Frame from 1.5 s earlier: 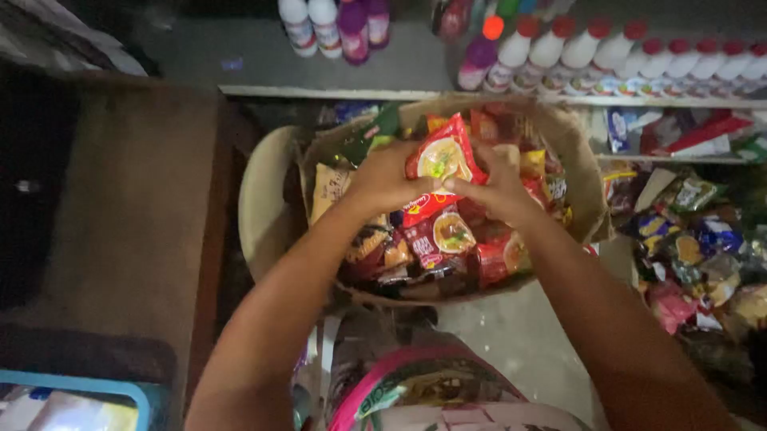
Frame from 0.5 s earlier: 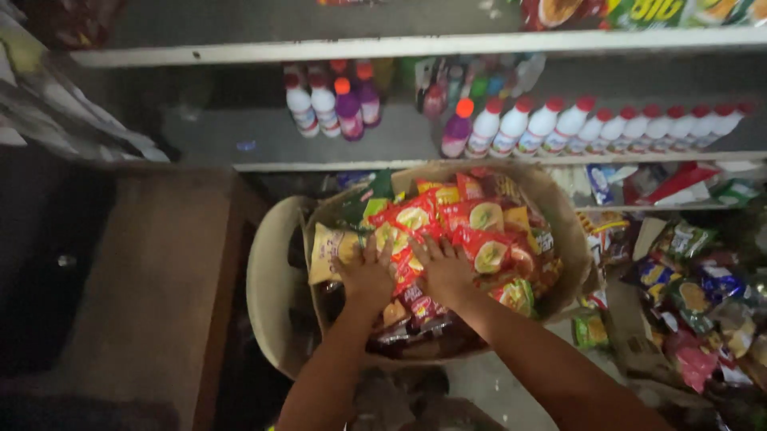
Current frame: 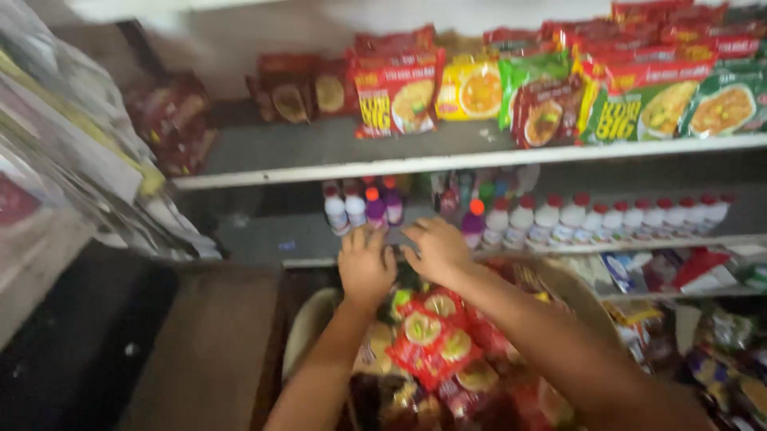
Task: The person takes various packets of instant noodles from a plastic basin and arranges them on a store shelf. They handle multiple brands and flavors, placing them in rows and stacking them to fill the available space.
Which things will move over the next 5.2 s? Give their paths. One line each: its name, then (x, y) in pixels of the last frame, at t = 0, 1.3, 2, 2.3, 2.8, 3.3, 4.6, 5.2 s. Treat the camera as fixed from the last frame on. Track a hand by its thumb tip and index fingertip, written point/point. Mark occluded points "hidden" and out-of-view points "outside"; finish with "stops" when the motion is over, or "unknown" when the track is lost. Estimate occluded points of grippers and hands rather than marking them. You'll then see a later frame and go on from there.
pair of red instant noodle packets: (333, 90) (332, 111) (337, 115) (330, 111) (334, 149) (427, 282) (421, 325) (409, 323)
left hand: (389, 250)/(384, 228) (349, 130)/(341, 84) (339, 105)/(337, 101) (324, 113)/(319, 107) (338, 172)/(307, 154) (415, 279)/(413, 271) (426, 358)/(418, 321) (344, 208)/(338, 184)
right hand: (407, 250)/(405, 229) (353, 158)/(345, 133) (349, 157)/(345, 140) (342, 157)/(337, 146) (374, 182)/(384, 167) (447, 284)/(446, 266) (443, 356)/(442, 321) (363, 190)/(365, 188)

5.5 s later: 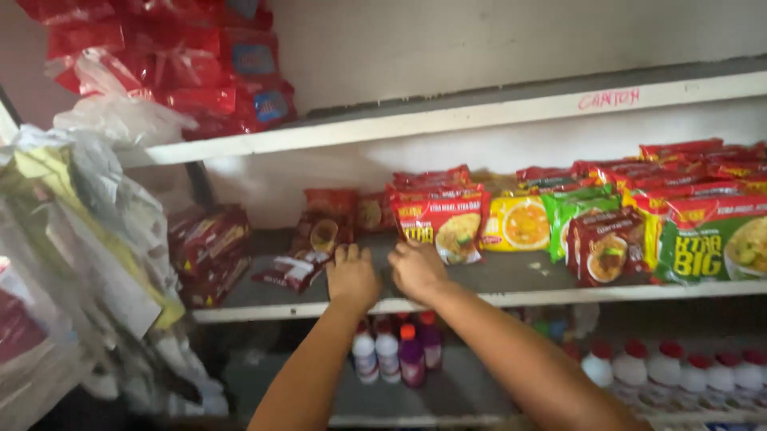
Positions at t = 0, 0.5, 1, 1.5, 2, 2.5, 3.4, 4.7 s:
red instant noodle packet: (373, 212) (366, 206) (366, 212) (367, 220) (368, 232) (475, 321) outside hidden
left hand: (372, 272)/(365, 253) (373, 223)/(369, 203) (382, 210)/(380, 196) (376, 210)/(373, 206) (367, 244)/(360, 227) (447, 329)/(428, 313) outside (323, 282)/(293, 250)
right hand: (396, 268)/(398, 264) (383, 246)/(381, 229) (383, 253)/(391, 239) (386, 250)/(391, 244) (381, 253)/(379, 231) (484, 355)/(489, 299) outside (367, 270)/(364, 244)

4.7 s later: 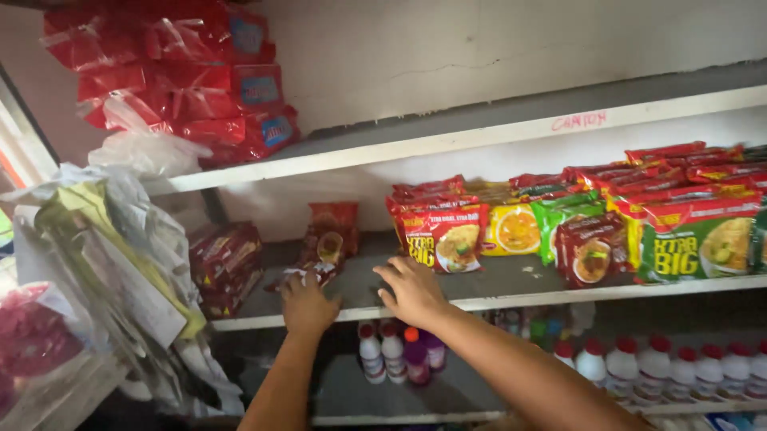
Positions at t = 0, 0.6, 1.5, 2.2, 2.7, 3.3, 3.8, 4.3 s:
maroon noodle packet with white back strip: (300, 277) (311, 272) outside outside outside stops
bunch of maroon and orange-red noodle packets: (331, 237) (331, 237) (331, 237) (331, 237) (331, 237) (331, 237) (331, 237) (349, 254)
left hand: (339, 299)/(311, 269) (338, 279)/(318, 257) outside/(506, 421) outside (462, 420)/(454, 394) (322, 280)/(308, 265) (313, 258)/(286, 254) (331, 266)/(333, 266)
right hand: (380, 292)/(377, 267) (365, 298)/(362, 262) outside/(523, 401) outside (483, 410)/(481, 394) (358, 292)/(360, 268) (349, 278)/(361, 255) (359, 272)/(378, 244)

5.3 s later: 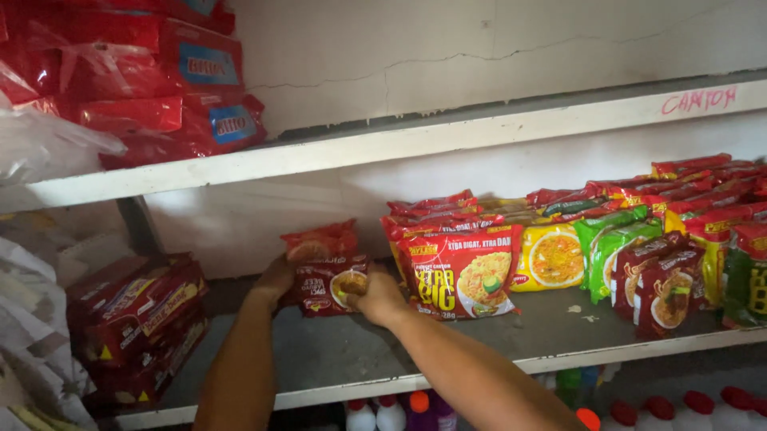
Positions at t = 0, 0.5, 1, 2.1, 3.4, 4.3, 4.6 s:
bunch of maroon and orange-red noodle packets: (327, 274) (328, 290) (377, 342) outside hidden outside outside
pair of red Xtra Big noodle packets: (464, 273) (464, 273) (464, 273) hidden (453, 257) (502, 293) outside
left hand: (300, 254)/(303, 251) (304, 290)/(312, 273) (331, 361)/(340, 318) outside (454, 296)/(397, 266) (458, 307)/(428, 287) outside
right hand: (345, 300)/(359, 271) (347, 312)/(350, 277) (414, 382)/(410, 327) outside (472, 305)/(494, 259) (519, 320)/(530, 306) outside/(592, 430)

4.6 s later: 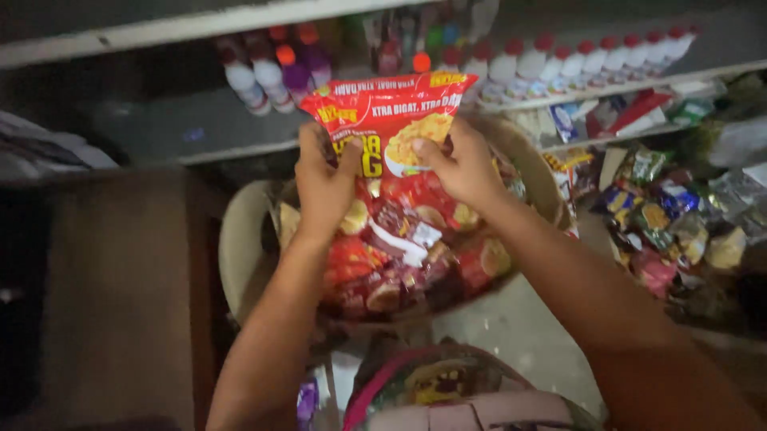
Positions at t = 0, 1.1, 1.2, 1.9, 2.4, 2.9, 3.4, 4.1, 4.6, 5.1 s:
pair of red Xtra Big noodle packets: (387, 126) (450, 297) (457, 309) hidden hidden hidden hidden hidden hidden hidden
left hand: (355, 140)/(336, 128) (423, 306)/(403, 304) (415, 302)/(401, 300) (312, 84)/(276, 46) outside outside outside outside outside (222, 22)/(198, 10)
right hand: (419, 141)/(426, 122) (467, 291)/(481, 268) (467, 288)/(488, 276) (367, 50)/(381, 6) outside outside outside outside outside (339, 67)/outside

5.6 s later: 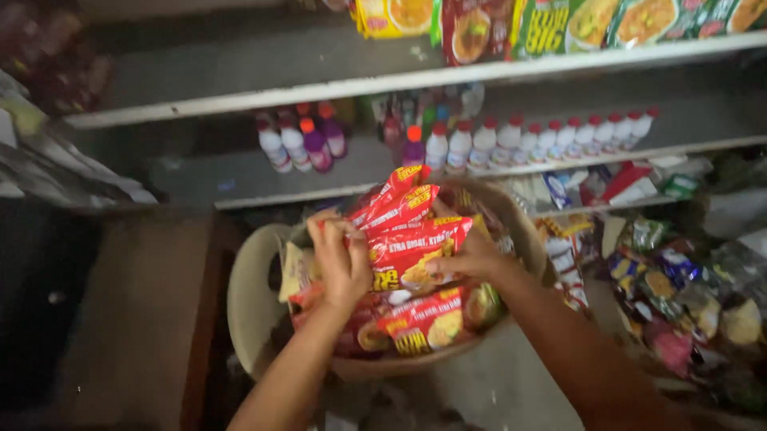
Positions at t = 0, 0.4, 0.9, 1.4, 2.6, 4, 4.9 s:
bunch of red Xtra Big noodle packets: (405, 239) (432, 249) (441, 254) (440, 258) hidden hidden (408, 224)
single red Xtra Big noodle packet: outside outside outside outside outside outside (309, 66)
left hand: (354, 236)/(353, 231) (396, 217)/(397, 217) (447, 263)/(428, 229) (437, 272)/(423, 241) (273, 59)/(235, 18) (284, 20)/(276, 2) (322, 136)/(311, 108)
right hand: (430, 270)/(432, 202) (450, 239)/(447, 235) (445, 264)/(460, 233) (462, 284)/(466, 251) (302, 41)/outside (314, 28)/outside (384, 124)/(401, 58)

